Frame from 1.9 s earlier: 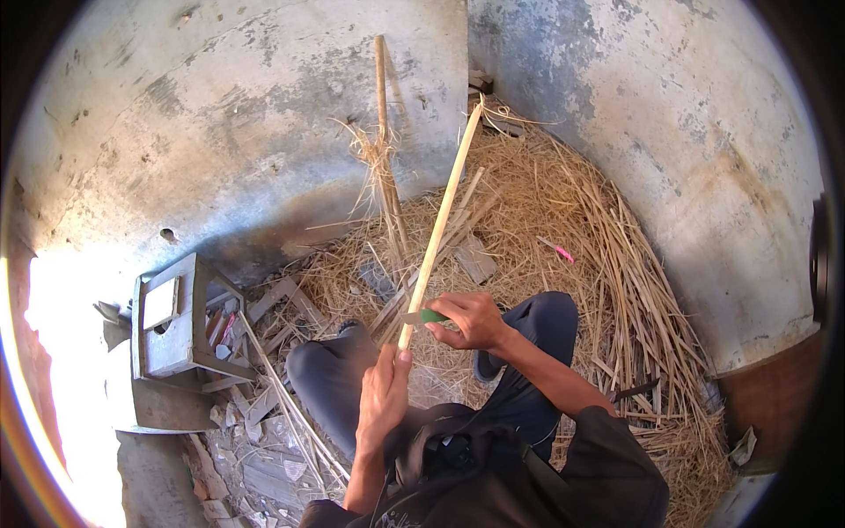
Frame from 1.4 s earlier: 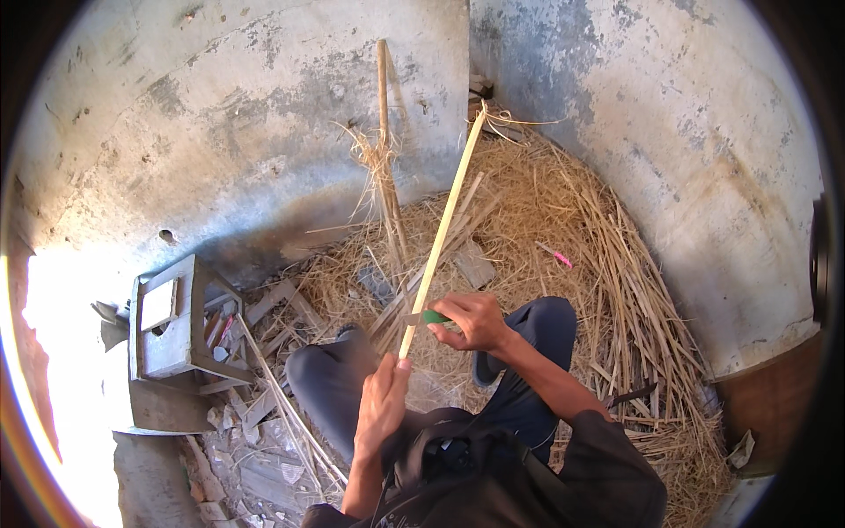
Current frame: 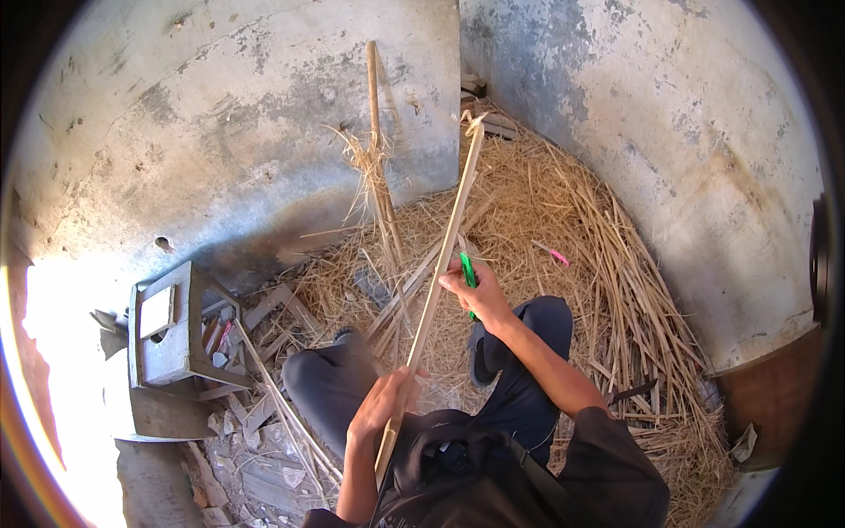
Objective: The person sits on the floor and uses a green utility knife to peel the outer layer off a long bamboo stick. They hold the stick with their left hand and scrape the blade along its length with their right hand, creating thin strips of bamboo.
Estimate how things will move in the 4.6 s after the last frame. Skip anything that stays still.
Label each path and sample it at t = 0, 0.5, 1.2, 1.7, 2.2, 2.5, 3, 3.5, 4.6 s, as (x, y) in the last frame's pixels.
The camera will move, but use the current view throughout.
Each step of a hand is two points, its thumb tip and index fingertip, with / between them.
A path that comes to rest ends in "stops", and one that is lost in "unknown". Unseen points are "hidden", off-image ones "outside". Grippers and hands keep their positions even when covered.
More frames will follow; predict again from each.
long split bamboo stick: (433, 293) (446, 288) (416, 255) (405, 259) (401, 263) (403, 265) (405, 277) (400, 264) (422, 272)
green utility knife: (469, 273) (484, 255) (451, 219) (429, 249) (428, 245) (433, 240) (488, 197) (426, 246) (476, 203)
left hand: (403, 366)/(424, 377) (439, 313)/(454, 314) (408, 263)/(419, 297) (398, 268)/(409, 301) (397, 274)/(402, 305) (399, 281)/(402, 303) (400, 285)/(407, 313) (392, 276)/(394, 311) (408, 285)/(420, 314)
right hand: (444, 279)/(440, 276) (459, 252)/(458, 249) (445, 224)/(439, 221) (427, 258)/(429, 244) (425, 254)/(429, 240) (429, 249)/(433, 234) (475, 197)/(473, 199) (424, 254)/(427, 243) (460, 200)/(453, 198)

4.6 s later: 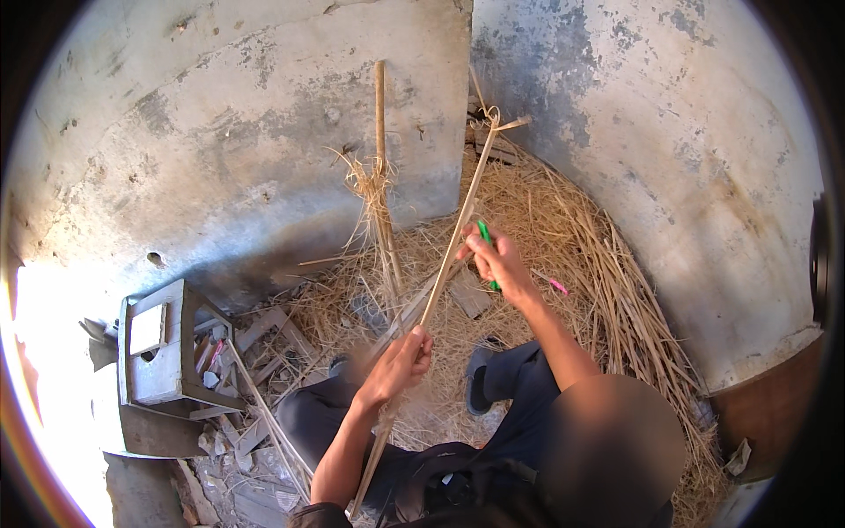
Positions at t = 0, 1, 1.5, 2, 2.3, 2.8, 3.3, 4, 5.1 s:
long split bamboo stick: (429, 312) (408, 313) (406, 321) (405, 327) (405, 321) (403, 317) (399, 318) (399, 317) (414, 326)
green utility knife: (486, 240) (428, 293) (437, 278) (512, 216) (446, 272) (427, 294) (425, 293) (428, 286) (497, 229)
left hand: (415, 324)/(427, 353) (412, 327)/(415, 328) (409, 333)/(409, 333) (409, 332)/(415, 336) (398, 314)/(420, 327) (397, 316)/(413, 335) (398, 319)/(404, 333) (401, 318)/(402, 330) (416, 327)/(420, 337)
right hand: (471, 237)/(462, 234) (426, 302)/(429, 289) (432, 287)/(437, 272) (506, 214)/(503, 218) (441, 277)/(443, 271) (422, 303)/(427, 291) (420, 303)/(425, 289) (424, 297)/(428, 282) (486, 229)/(487, 233)

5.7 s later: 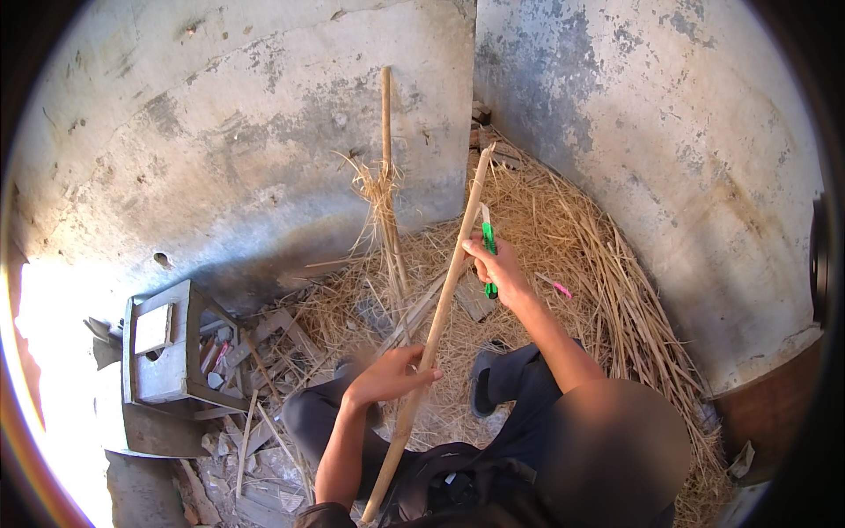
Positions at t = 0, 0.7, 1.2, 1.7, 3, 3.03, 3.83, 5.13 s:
long split bamboo stick: (436, 330) (404, 310) (405, 313) (409, 310) (411, 306) (410, 308) (425, 314) (448, 332)
green utility knife: (490, 246) (440, 286) (431, 297) (431, 292) (434, 295) (435, 294) (463, 250) (499, 234)
left hand: (440, 367)/(434, 360) (403, 322)/(405, 342) (400, 322)/(403, 347) (401, 320)/(403, 346) (405, 317)/(428, 335) (406, 317)/(427, 334) (423, 328)/(428, 347) (437, 335)/(449, 337)
right hand: (465, 244)/(461, 243) (437, 293)/(437, 282) (428, 307)/(427, 289) (427, 303)/(430, 287) (431, 302)/(438, 291) (431, 302)/(438, 290) (457, 253)/(463, 246) (477, 237)/(476, 242)

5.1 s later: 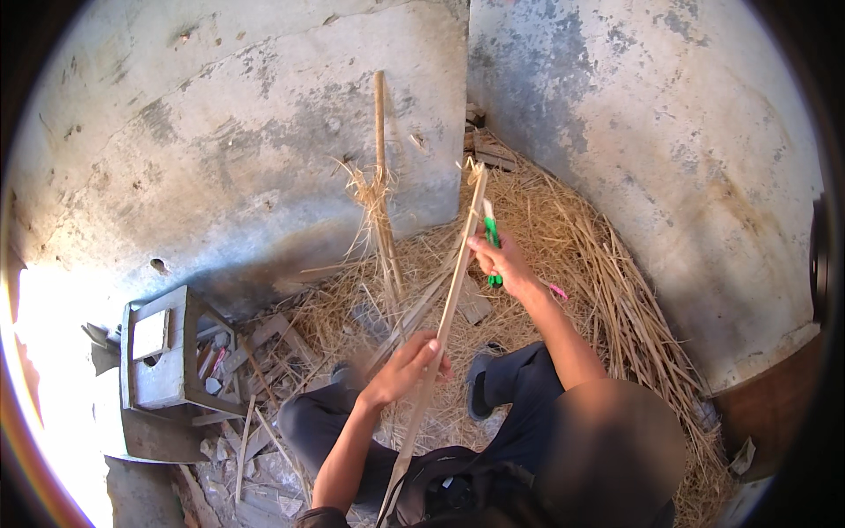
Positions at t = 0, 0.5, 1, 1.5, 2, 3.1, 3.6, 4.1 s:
long split bamboo stick: (442, 337) (409, 346) (407, 347) (408, 349) (411, 363) (401, 358) (402, 358) (412, 363)
green utility knife: (492, 238) (453, 269) (440, 278) (444, 273) (475, 241) (434, 289) (439, 282) (482, 246)
left hand: (432, 340)/(444, 341) (409, 319)/(413, 350) (410, 323)/(416, 352) (414, 324)/(419, 352) (424, 330)/(425, 358) (407, 324)/(415, 351) (410, 326)/(415, 353) (422, 333)/(424, 357)
right hand: (470, 241)/(470, 246) (444, 277)/(447, 271) (434, 286)/(439, 275) (439, 281)/(444, 269) (468, 244)/(472, 233) (431, 297)/(434, 285) (436, 291)/(440, 277) (472, 248)/(473, 239)

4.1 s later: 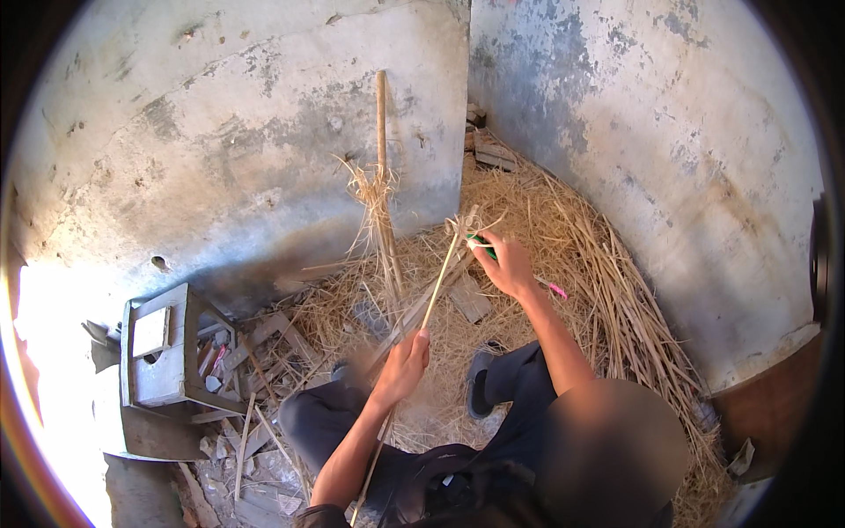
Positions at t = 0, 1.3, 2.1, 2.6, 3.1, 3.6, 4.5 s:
long split bamboo stick: (412, 360) (399, 358) (402, 362) (407, 369) (401, 368) (427, 360) (394, 338)
green utility knife: (482, 244) (434, 290) (447, 269) (474, 244) (461, 261) (477, 259) (425, 300)
left hand: (422, 330)/(424, 354) (414, 327)/(407, 341) (415, 326)/(413, 345) (425, 332)/(421, 353) (410, 323)/(427, 349) (434, 364)/(439, 362) (392, 315)/(402, 336)
right hand: (473, 246)/(473, 237) (432, 298)/(433, 289) (439, 276)/(443, 265) (465, 245)/(464, 248) (446, 262)/(443, 265) (455, 253)/(449, 256) (422, 309)/(423, 295)

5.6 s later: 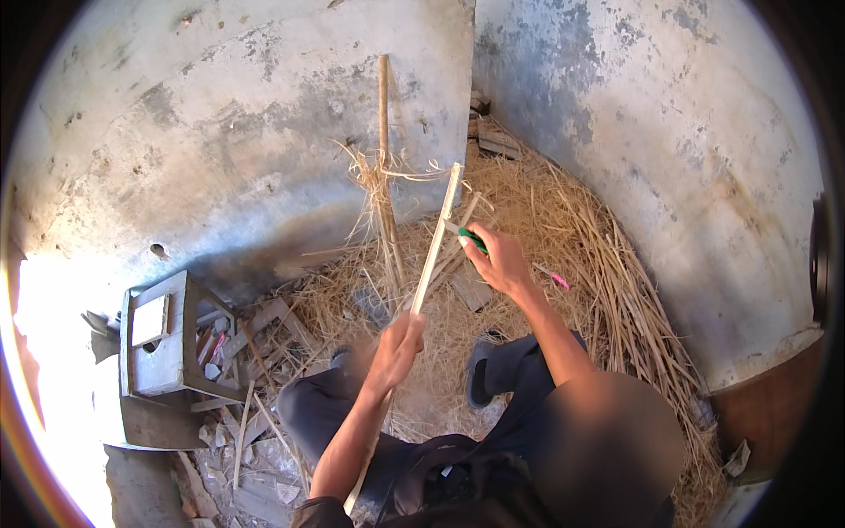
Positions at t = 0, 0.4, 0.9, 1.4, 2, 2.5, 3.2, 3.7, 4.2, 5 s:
long split bamboo stick: (408, 333) (418, 340) (404, 346) (404, 350) (402, 355) (400, 360) (404, 352) (394, 351) (394, 350) (401, 357)
green utility knife: (471, 239) (473, 241) (446, 265) (438, 273) (437, 270) (460, 243) (493, 225) (446, 261) (430, 277) (468, 234)
left hand: (420, 316)/(419, 335) (430, 325)/(433, 333) (421, 315)/(426, 313) (410, 307)/(420, 326) (411, 304)/(412, 329) (418, 314)/(413, 340) (413, 312)/(417, 338) (414, 308)/(414, 334) (404, 304)/(404, 338) (417, 312)/(414, 343)
right hand: (464, 241)/(467, 235) (452, 244)/(448, 248) (437, 275)/(439, 269) (436, 281)/(435, 270) (438, 281)/(436, 265) (450, 245)/(453, 235) (477, 226)/(472, 227) (443, 268)/(438, 259) (427, 285)/(428, 275) (459, 235)/(462, 233)

